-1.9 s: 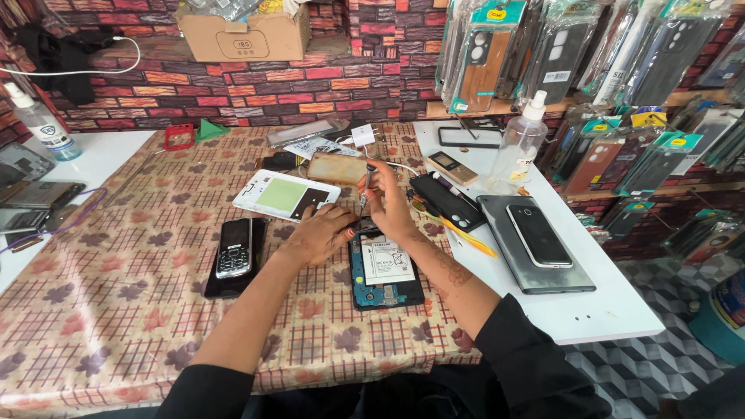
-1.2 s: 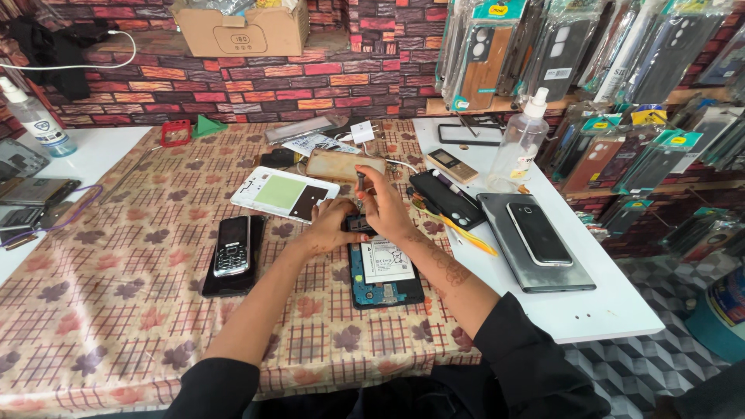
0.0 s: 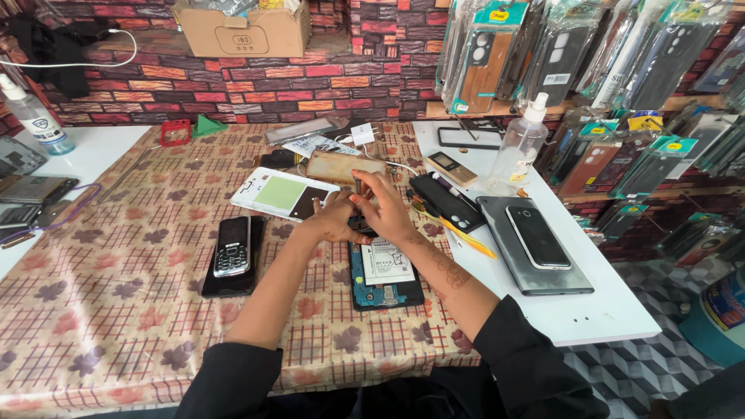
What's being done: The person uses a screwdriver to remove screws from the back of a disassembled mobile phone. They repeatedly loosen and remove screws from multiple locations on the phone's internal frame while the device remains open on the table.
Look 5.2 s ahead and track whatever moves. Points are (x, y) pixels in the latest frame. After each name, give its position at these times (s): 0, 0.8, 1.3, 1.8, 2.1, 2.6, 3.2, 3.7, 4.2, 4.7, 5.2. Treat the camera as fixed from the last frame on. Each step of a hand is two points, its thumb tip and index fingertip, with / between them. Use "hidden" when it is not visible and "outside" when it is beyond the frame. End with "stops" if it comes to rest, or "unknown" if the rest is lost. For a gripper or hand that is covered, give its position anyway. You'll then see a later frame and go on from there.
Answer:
small precision screwdriver: (359, 192) (361, 195) (364, 190) (360, 193) (361, 191) (358, 193) (360, 192) (359, 194) (365, 190) (362, 193) (384, 177)
left hand: (367, 248)/(364, 198) (366, 246)/(357, 204) (366, 248)/(356, 215) (368, 249)/(356, 212) (367, 249)/(354, 217) (365, 248)/(356, 203) (365, 246)/(354, 212) (366, 246)/(355, 209) (364, 246)/(352, 215) (364, 246)/(351, 213) (357, 219)/(352, 216)
right hand: (354, 197)/(355, 171) (354, 196)/(356, 170) (361, 191)/(362, 166) (356, 195)/(358, 171) (360, 193)/(361, 166) (357, 198)/(357, 174) (360, 197)/(359, 168) (358, 195)/(358, 173) (363, 189)/(362, 164) (360, 192)/(363, 171) (389, 173)/(389, 155)

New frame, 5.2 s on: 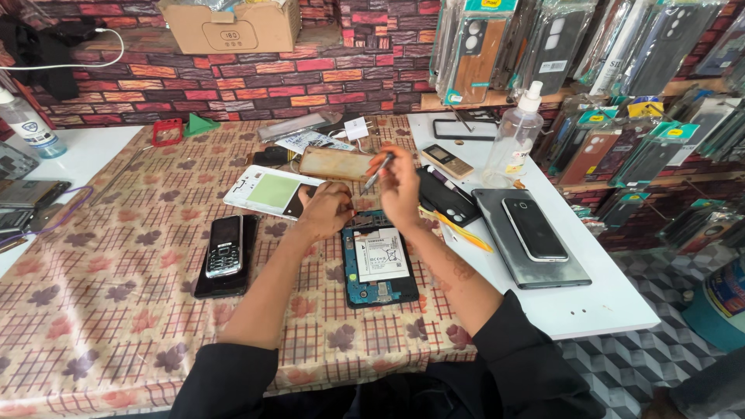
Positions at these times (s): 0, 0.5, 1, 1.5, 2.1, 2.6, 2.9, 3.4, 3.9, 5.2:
small precision screwdriver: (377, 172) (401, 161) (398, 166) (390, 171) (391, 173) (393, 173) (394, 172) (394, 177) (399, 178) (391, 189)
left hand: (352, 216)/(347, 213) (350, 212)/(349, 208) (345, 213)/(349, 205) (344, 206)/(348, 192) (324, 251)/(319, 248) (317, 254)/(317, 246) (318, 254)/(317, 244) (341, 239)/(330, 219) (361, 230)/(364, 211) (357, 230)/(368, 211)
right hand: (382, 168)/(381, 150) (406, 153)/(410, 134) (400, 168)/(399, 143) (390, 171)/(391, 146) (390, 171)/(394, 148) (393, 172)/(396, 147) (392, 171)/(397, 147) (395, 170)/(402, 151) (401, 173)/(408, 155) (392, 185)/(399, 172)

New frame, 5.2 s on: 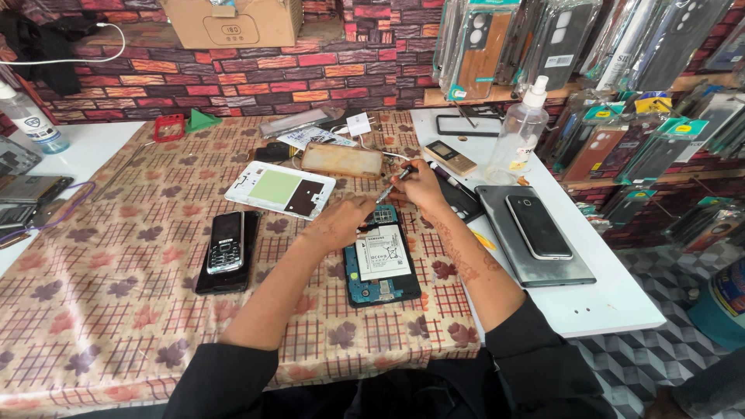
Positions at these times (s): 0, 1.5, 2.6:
small precision screwdriver: (393, 186) (404, 260) (398, 258)
right hand: (395, 182)/(402, 169) (410, 252)/(416, 227) (406, 250)/(408, 225)

